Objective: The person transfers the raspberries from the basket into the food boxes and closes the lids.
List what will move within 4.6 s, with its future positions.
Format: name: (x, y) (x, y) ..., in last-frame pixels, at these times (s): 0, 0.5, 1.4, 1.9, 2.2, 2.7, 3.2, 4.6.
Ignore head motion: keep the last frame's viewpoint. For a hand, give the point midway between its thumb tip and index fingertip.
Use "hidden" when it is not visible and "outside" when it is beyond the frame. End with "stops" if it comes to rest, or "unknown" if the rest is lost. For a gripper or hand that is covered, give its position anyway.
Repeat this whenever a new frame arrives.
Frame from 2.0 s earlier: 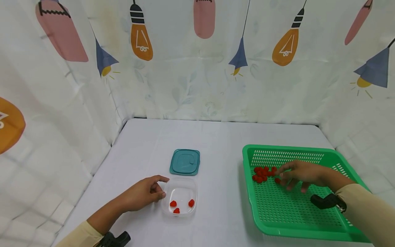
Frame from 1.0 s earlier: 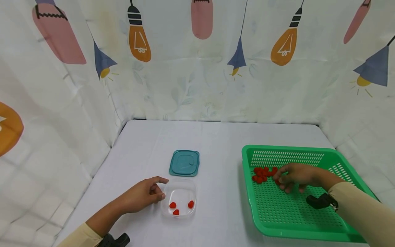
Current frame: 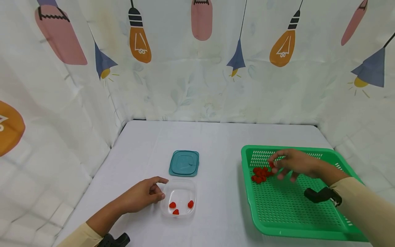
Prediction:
red raspberry: (272, 165) (266, 158) (252, 151) (243, 153) (236, 153) (225, 156) (212, 162) (183, 180)
right hand: (268, 164) (263, 158) (248, 153) (238, 153) (231, 153) (220, 156) (207, 162) (179, 181)

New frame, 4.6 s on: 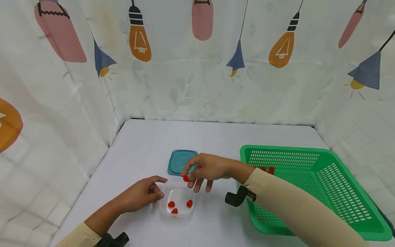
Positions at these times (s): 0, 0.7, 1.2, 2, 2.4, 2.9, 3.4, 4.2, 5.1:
red raspberry: (186, 178) (187, 198) stops
right hand: (179, 180) (181, 179) (198, 170) (226, 161) (245, 160) (252, 167) (251, 175) (252, 179) (253, 180)

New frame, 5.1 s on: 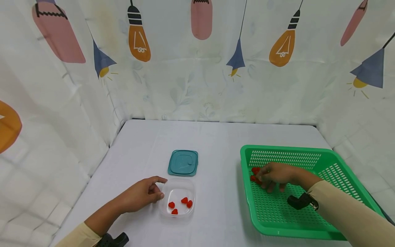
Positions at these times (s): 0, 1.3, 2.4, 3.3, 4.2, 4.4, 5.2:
red raspberry: (258, 181) (258, 182) (256, 166) (247, 157) (225, 161) (220, 162) (203, 169)
right hand: (254, 181) (255, 184) (253, 166) (243, 159) (220, 162) (214, 163) (197, 170)

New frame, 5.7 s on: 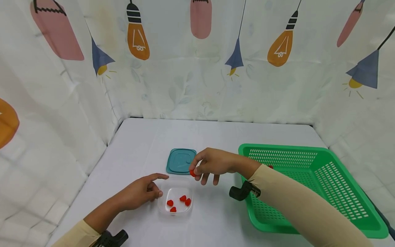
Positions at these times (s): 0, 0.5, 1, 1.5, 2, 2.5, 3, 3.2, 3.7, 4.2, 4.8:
red raspberry: (193, 173) (184, 179) (179, 189) stops
right hand: (187, 175) (177, 181) (175, 180) (194, 170) (221, 160) (238, 160) (245, 163) (246, 165) (244, 172) (243, 175) (244, 179)

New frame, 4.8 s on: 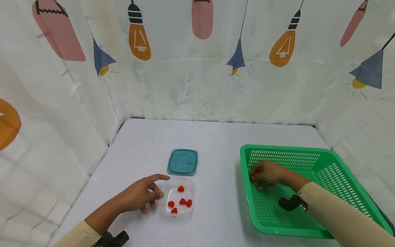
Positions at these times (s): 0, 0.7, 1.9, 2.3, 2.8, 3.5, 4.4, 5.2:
red raspberry: (251, 178) (252, 177) (253, 158) (246, 156) (231, 156) (212, 162) (192, 171) (183, 193)
right hand: (246, 180) (246, 180) (249, 158) (241, 157) (226, 158) (206, 164) (185, 175) (184, 178)

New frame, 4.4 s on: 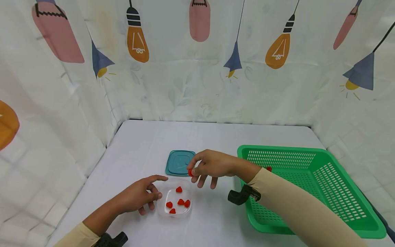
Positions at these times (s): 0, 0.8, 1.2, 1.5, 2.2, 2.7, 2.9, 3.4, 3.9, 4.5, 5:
red raspberry: (191, 172) (181, 193) stops
right hand: (183, 175) (183, 179) (195, 173) (205, 168) (226, 164) (241, 164) (244, 164) (250, 169) (253, 175) (256, 177) (258, 180)

